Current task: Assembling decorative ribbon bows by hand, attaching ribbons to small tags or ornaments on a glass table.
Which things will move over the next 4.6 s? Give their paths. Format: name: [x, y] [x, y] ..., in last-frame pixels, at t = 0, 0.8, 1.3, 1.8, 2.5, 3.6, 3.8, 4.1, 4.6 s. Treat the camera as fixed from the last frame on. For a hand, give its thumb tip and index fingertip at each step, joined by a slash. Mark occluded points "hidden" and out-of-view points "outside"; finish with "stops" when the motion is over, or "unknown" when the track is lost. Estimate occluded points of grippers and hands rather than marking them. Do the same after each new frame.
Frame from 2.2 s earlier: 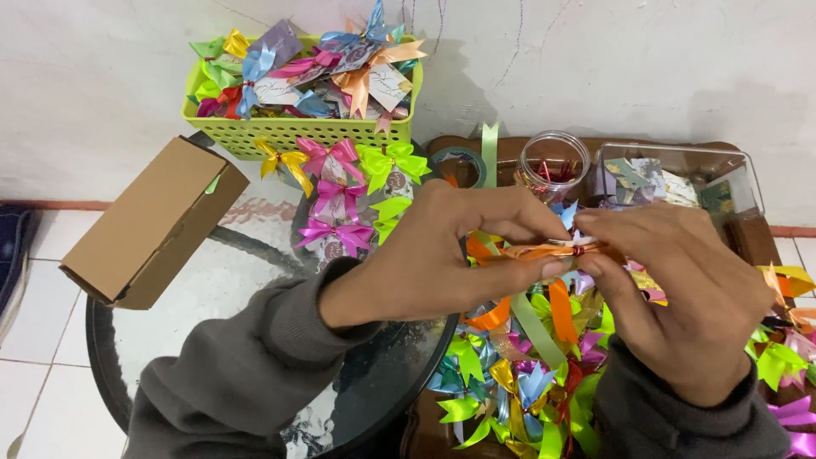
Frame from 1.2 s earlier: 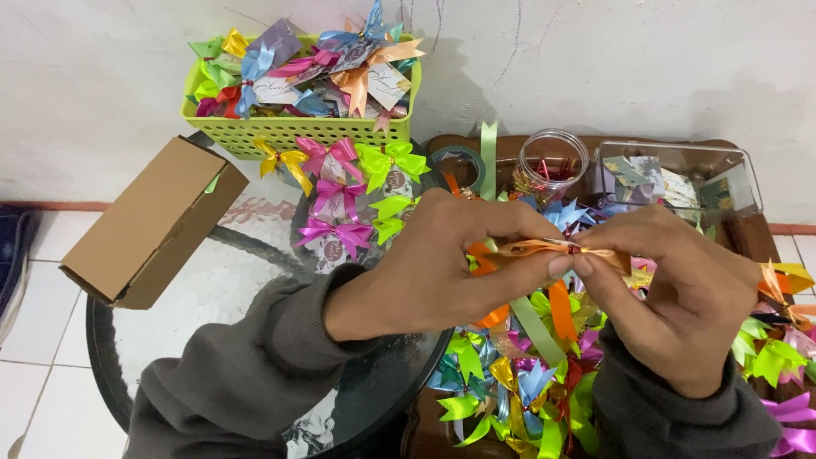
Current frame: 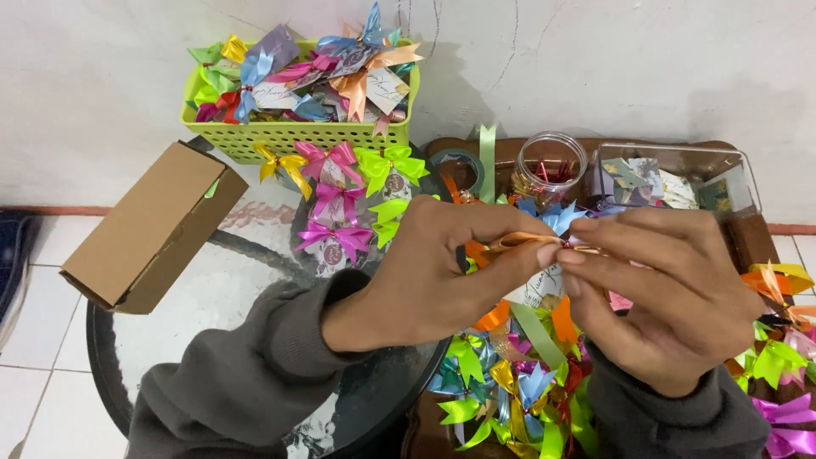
peach ribbon bow with white tag: [556, 249] [559, 251] [561, 261] [560, 260] [540, 264] [416, 260] [400, 270] stops
left hand: [542, 257]/[567, 250] [536, 259]/[564, 233] [545, 271]/[570, 258] [542, 273]/[565, 255] [532, 253]/[537, 252] [411, 247]/[420, 251] [395, 263]/[404, 261] [401, 266]/[397, 276] [401, 257]/[400, 256]
right hand: [567, 267]/[569, 260] [568, 253]/[571, 230] [557, 262]/[576, 252] [558, 268]/[575, 239] [533, 275]/[554, 223] [606, 270]/[610, 219] [603, 275]/[605, 228] [602, 278]/[600, 240] [607, 281]/[608, 248]

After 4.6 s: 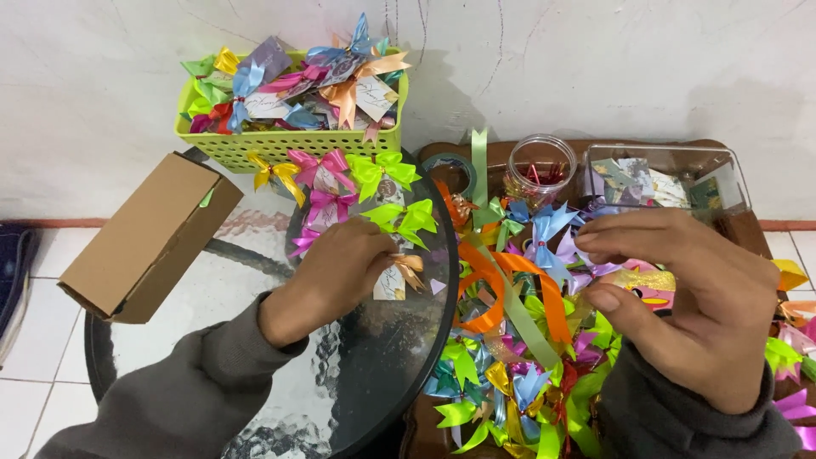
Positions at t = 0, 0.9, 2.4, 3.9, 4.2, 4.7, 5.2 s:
green floral card tag: hidden hidden [664, 193] [511, 205] [490, 188] [455, 176] [451, 179]
left hand: [394, 259]/[394, 258] [459, 318]/[463, 312] [462, 328]/[469, 322] [526, 205]/[530, 199] [499, 182]/[506, 184] [454, 165]/[465, 170] [452, 170]/[464, 174]
right hand: [589, 277]/[590, 245] [706, 138]/[700, 135] [683, 183]/[674, 177] [538, 227]/[544, 223] [553, 224]/[562, 236] [546, 241]/[561, 255] [538, 248]/[539, 237]

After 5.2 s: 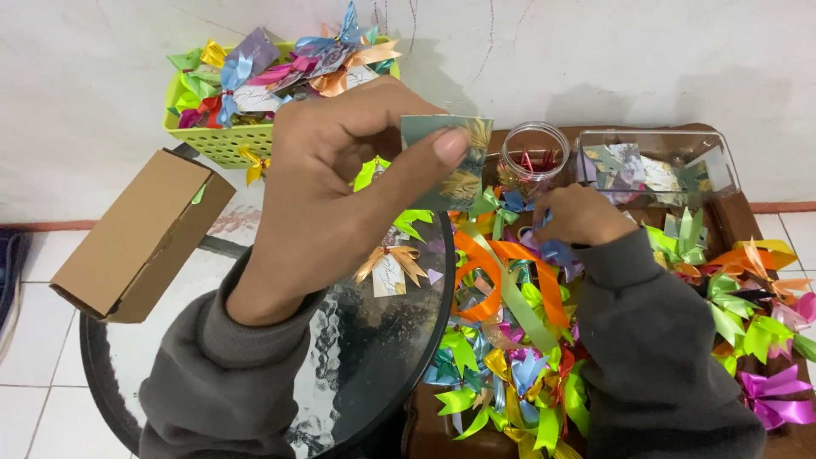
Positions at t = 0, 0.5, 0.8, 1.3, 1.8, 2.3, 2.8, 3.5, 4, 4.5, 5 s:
green floral card tag: [445, 163] [457, 173] [446, 184] [469, 186] [482, 196] [504, 224] [491, 217] [492, 241] [508, 251] [509, 254] [508, 238]
light blue ribbon bow: [544, 224] [542, 223] [541, 216] hidden hidden hidden [566, 215] [571, 234] hidden hidden hidden
left hand: [446, 154]/[457, 158] [461, 164]/[467, 157] [459, 148]/[473, 135] [502, 184]/[469, 185] [528, 200]/[521, 182] [556, 240]/[567, 217] [567, 249]/[569, 184] [548, 245]/[558, 230] [562, 257]/[577, 233] [567, 260]/[581, 234] [570, 257]/[575, 227]
right hand: [533, 237]/[534, 227] [540, 242]/[538, 230] [551, 232]/[544, 221] [578, 226]/[586, 195] [575, 228]/[621, 193] [563, 228]/[590, 210] [572, 244]/[659, 239] [578, 238]/[604, 225] [587, 241]/[602, 229] [591, 241]/[607, 225] [595, 246]/[605, 221]

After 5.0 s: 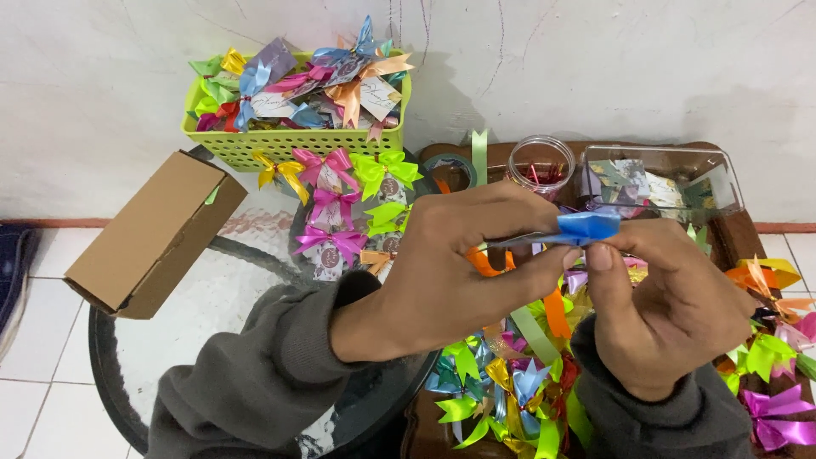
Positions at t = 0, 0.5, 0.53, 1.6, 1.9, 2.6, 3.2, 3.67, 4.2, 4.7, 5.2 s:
green floral card tag: [513, 240] [499, 238] [498, 237] [493, 229] [492, 226] [485, 222] [487, 187] [546, 200] [556, 223] [551, 234] [562, 226]
light blue ribbon bow: [583, 232] [573, 232] [572, 232] [568, 220] [565, 219] [561, 211] [596, 218] [558, 256] [561, 242] [549, 244] [542, 246]
left hand: [572, 258]/[576, 230] [559, 253]/[575, 223] [558, 254]/[574, 218] [557, 243]/[569, 199] [563, 242]/[573, 198] [557, 228]/[563, 201] [525, 189]/[528, 173] [538, 199]/[561, 176] [533, 196]/[588, 195] [536, 209]/[574, 211] [534, 224]/[568, 222]
right hand: [596, 250]/[606, 227] [605, 242]/[602, 228] [606, 239]/[601, 229] [604, 225]/[590, 223] [603, 221]/[584, 227] [602, 223]/[585, 211] [620, 234]/[639, 212] [574, 254]/[583, 241] [580, 236]/[586, 227] [570, 238]/[583, 232] [563, 240]/[574, 235]

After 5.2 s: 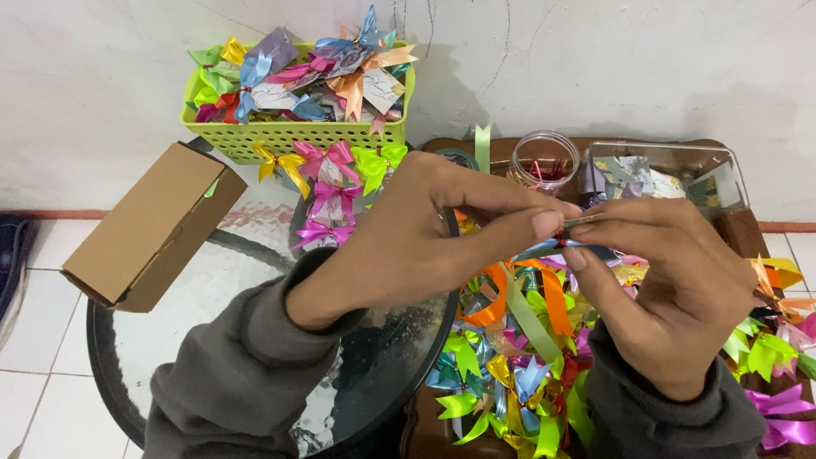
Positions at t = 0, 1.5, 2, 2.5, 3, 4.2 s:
green floral card tag: [574, 223] [536, 241] [540, 251] [545, 261] [556, 269] hidden
light blue ribbon bow: [552, 244] [564, 245] [560, 251] [573, 244] [571, 243] [591, 247]
left hand: [548, 221]/[581, 219] [547, 253]/[581, 212] [552, 256]/[566, 228] [548, 241]/[566, 229] [550, 230]/[575, 224] [548, 257]/[570, 238]
right hand: [572, 238]/[584, 233] [571, 247]/[577, 225] [562, 253]/[568, 237] [562, 246]/[567, 228] [569, 243]/[578, 228] [573, 249]/[578, 242]

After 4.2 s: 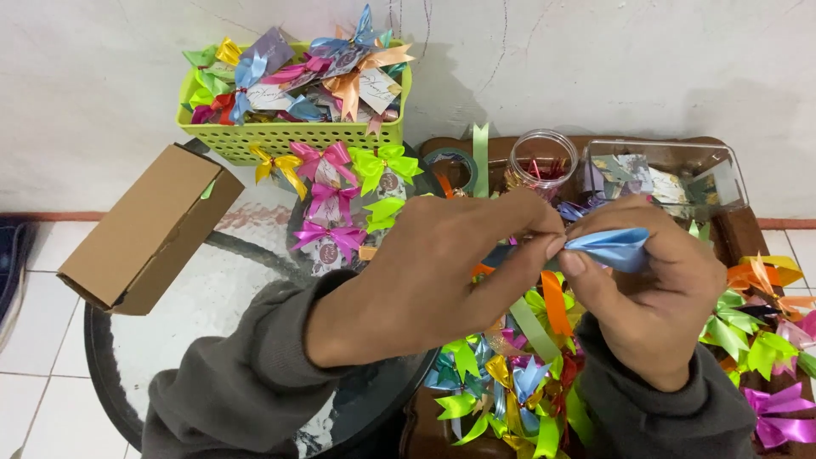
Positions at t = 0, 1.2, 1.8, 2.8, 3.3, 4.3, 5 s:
green floral card tag: hidden [547, 267] hidden [541, 271] [556, 272] [556, 258] [568, 227]
light blue ribbon bow: [587, 247] [582, 252] [571, 253] [573, 234] [561, 231] [559, 224] [560, 202]
left hand: [543, 258]/[565, 239] [546, 257]/[571, 230] [536, 248]/[556, 239] [524, 238]/[532, 238] [537, 244]/[547, 232] [537, 227]/[548, 220] [530, 213]/[538, 200]
right hand: [569, 250]/[574, 243] [576, 255]/[581, 241] [550, 258]/[561, 243] [551, 239]/[560, 232] [567, 230]/[621, 209] [593, 261]/[595, 242] [520, 262]/[534, 253]

